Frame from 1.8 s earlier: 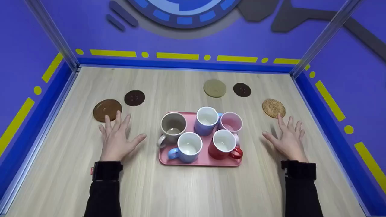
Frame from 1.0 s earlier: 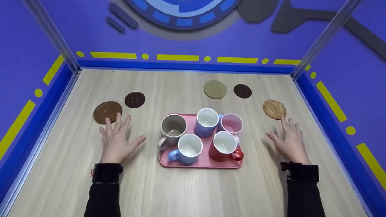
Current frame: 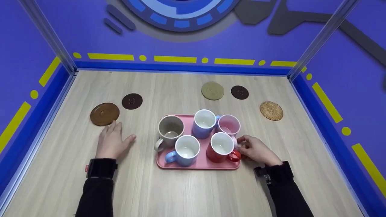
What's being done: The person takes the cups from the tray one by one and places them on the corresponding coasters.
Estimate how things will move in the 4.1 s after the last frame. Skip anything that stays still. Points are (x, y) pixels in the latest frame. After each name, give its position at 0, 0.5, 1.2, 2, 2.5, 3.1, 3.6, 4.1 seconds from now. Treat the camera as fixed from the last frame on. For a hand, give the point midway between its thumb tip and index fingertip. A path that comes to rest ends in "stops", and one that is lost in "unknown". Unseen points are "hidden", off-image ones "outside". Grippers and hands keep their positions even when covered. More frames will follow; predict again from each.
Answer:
large brown wooden coaster: (105, 114) (107, 116) (151, 113) (172, 92) (172, 93) stops
left hand: (129, 130) (122, 131) (155, 129) (172, 105) (172, 105) (138, 117) (133, 125) (137, 114)

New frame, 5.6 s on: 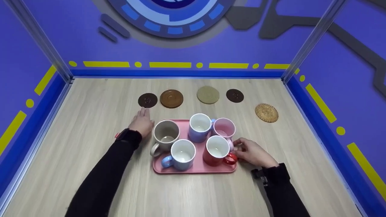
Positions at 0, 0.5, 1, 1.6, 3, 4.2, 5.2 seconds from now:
olive green coaster: (208, 95) (208, 95) (208, 95) (208, 95) (198, 102) stops
small dark brown coaster: (235, 95) (235, 95) (235, 95) (235, 95) (235, 95) (226, 101) (221, 103)
left hand: (152, 119) (155, 147) (156, 156) stops
right hand: (233, 151) (234, 151) (242, 134) (221, 104) (236, 103) (230, 114) (230, 113)

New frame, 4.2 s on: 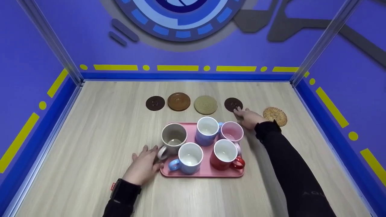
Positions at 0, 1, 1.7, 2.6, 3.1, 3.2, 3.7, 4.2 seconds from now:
woven rattan coaster: (275, 116) (275, 116) (278, 117) (255, 109) (251, 109) stops
right hand: (237, 117) (238, 117) (271, 125) (253, 126) (251, 126) (250, 126) (251, 130) (241, 147)

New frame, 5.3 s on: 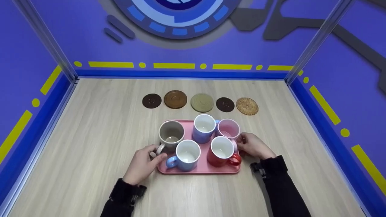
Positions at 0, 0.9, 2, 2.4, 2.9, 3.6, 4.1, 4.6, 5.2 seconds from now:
grey mug: (171, 136) (171, 136) (162, 130) (142, 101) (146, 87) (150, 90) stops
left hand: (167, 157) (166, 152) (151, 142) (136, 117) (143, 100) (148, 101) (149, 110) (177, 165) (175, 170)

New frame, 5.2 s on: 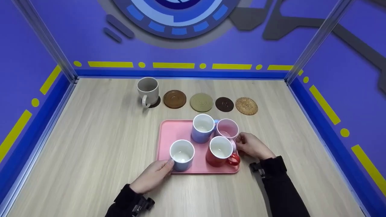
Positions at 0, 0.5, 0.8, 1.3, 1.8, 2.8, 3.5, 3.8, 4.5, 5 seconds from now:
light blue mug: (182, 155) (181, 156) (174, 150) (172, 106) (174, 90) stops
left hand: (173, 170) (171, 168) (166, 163) (168, 121) (174, 102) (176, 101) (175, 104) (191, 123) (178, 172) (175, 177)

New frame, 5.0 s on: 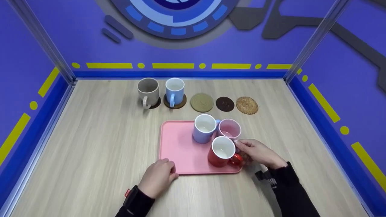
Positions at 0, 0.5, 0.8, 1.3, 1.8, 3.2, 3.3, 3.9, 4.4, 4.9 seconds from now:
pink mug: (229, 132) (230, 131) (243, 117) (215, 94) (202, 94) stops
periwinkle blue mug: (204, 128) (204, 128) (204, 128) (204, 128) (204, 128) (204, 128) (204, 128) (208, 130) (209, 130) (220, 119)
right hand: (238, 151) (243, 144) (253, 132) (227, 105) (213, 103) (222, 124) (221, 125) (223, 136) (224, 137) (234, 130)

